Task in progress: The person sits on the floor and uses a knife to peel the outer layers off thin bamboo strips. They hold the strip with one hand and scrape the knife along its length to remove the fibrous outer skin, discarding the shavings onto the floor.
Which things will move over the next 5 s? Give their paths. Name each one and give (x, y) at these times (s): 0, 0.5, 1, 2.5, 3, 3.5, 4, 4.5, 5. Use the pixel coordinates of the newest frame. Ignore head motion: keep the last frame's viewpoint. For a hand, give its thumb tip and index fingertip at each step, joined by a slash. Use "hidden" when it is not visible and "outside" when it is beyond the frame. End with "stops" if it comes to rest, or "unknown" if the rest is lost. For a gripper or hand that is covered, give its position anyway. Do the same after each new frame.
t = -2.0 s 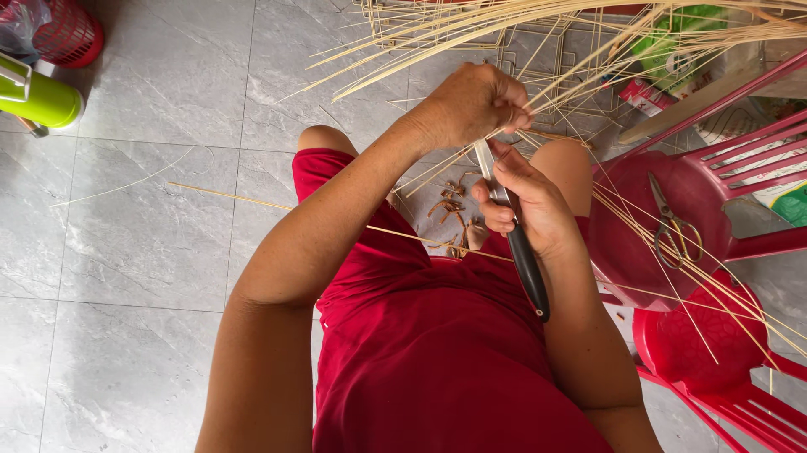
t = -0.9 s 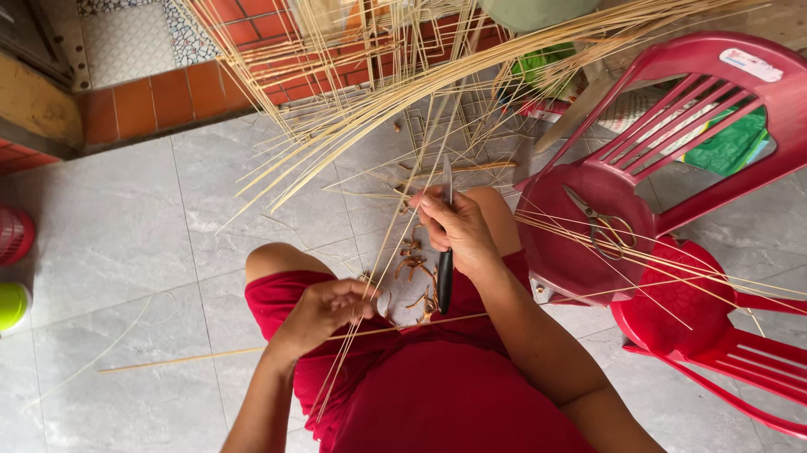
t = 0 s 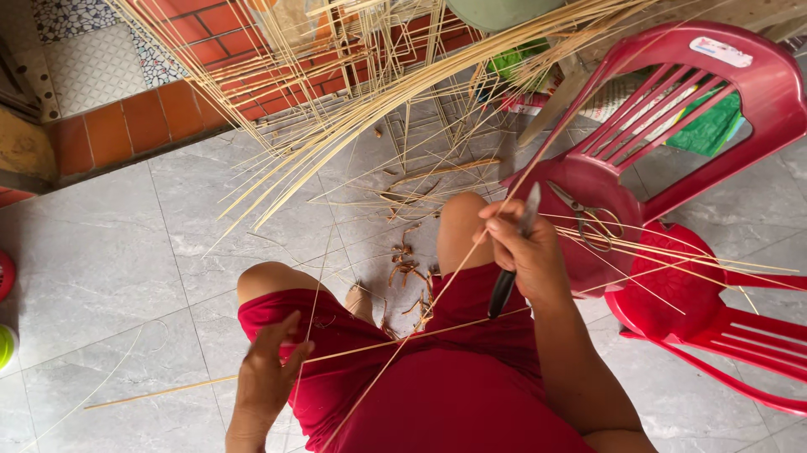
black-handled knife: (514, 249) (516, 228) (456, 291) (464, 256) (438, 272) (503, 232) (569, 208) (427, 285) (450, 272)
long bamboo strip: (492, 224) (484, 202) (453, 220) (435, 215) (439, 206) (449, 213) (409, 181) (432, 211) (416, 198)
left hand: (309, 342)/(299, 314) (396, 310)/(412, 302) (357, 325)/(364, 313) (266, 353)/(275, 335) (343, 306)/(351, 290) (283, 340)/(289, 324) (283, 318)/(289, 305) (341, 288)/(345, 275) (343, 275)/(345, 264)
right hand: (496, 221)/(487, 218) (509, 192)/(490, 187) (434, 255)/(407, 240) (448, 222)/(428, 211) (416, 244)/(398, 233) (498, 199)/(480, 186) (574, 170)/(560, 166) (405, 259)/(384, 239) (436, 245)/(416, 211)

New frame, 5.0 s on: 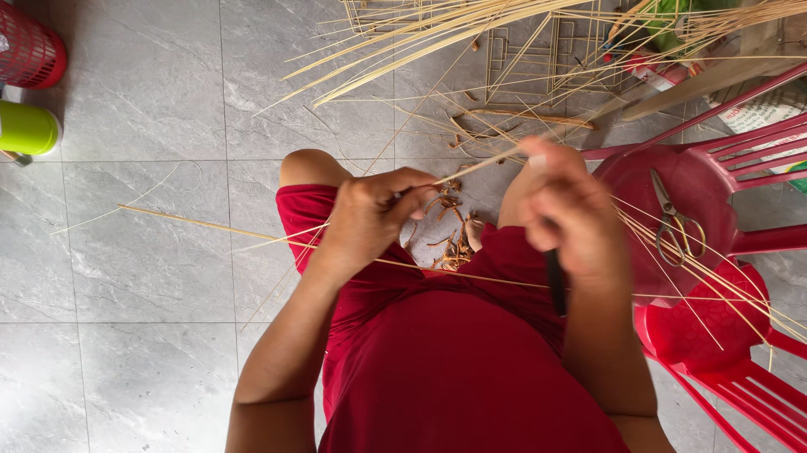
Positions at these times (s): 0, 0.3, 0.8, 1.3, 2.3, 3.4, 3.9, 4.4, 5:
black-handled knife: (549, 233) (547, 226) (543, 223) (511, 232) (532, 232) (512, 231) (486, 236) (539, 212) (530, 243)
long bamboo strip: (549, 136) (557, 153) (556, 145) (555, 140) (536, 137) (536, 149) (530, 149) (506, 139) (568, 220)
left hand: (429, 193)/(434, 182) (431, 195)/(440, 184) (422, 197)/(432, 189) (458, 188)/(463, 172) (428, 193)/(434, 183) (441, 191)/(444, 182) (425, 195)/(425, 186) (399, 199)/(401, 192) (370, 235)/(379, 223)
right hand: (546, 197)/(537, 151) (535, 185)/(521, 152) (538, 181)/(523, 154) (503, 193)/(491, 157) (531, 187)/(525, 146) (507, 187)/(498, 159) (472, 198)/(458, 170) (533, 169)/(521, 133) (523, 245)/(516, 194)

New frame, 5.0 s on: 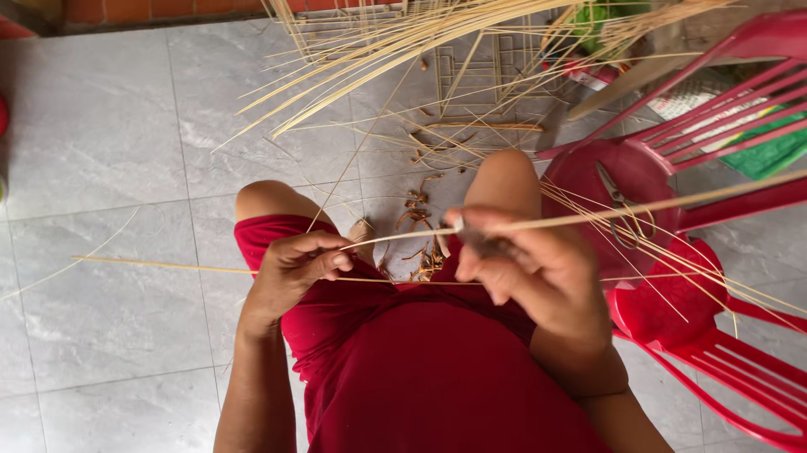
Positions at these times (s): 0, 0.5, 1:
black-handled knife: (494, 252) (456, 241) (529, 195)
long bamboo strip: (530, 225) (491, 141) (480, 139)
left hand: (342, 256)/(350, 243) (386, 218)/(390, 211) (374, 226)/(379, 218)
right hand: (488, 254)/(476, 206) (440, 200)/(421, 175) (529, 140)/(519, 112)

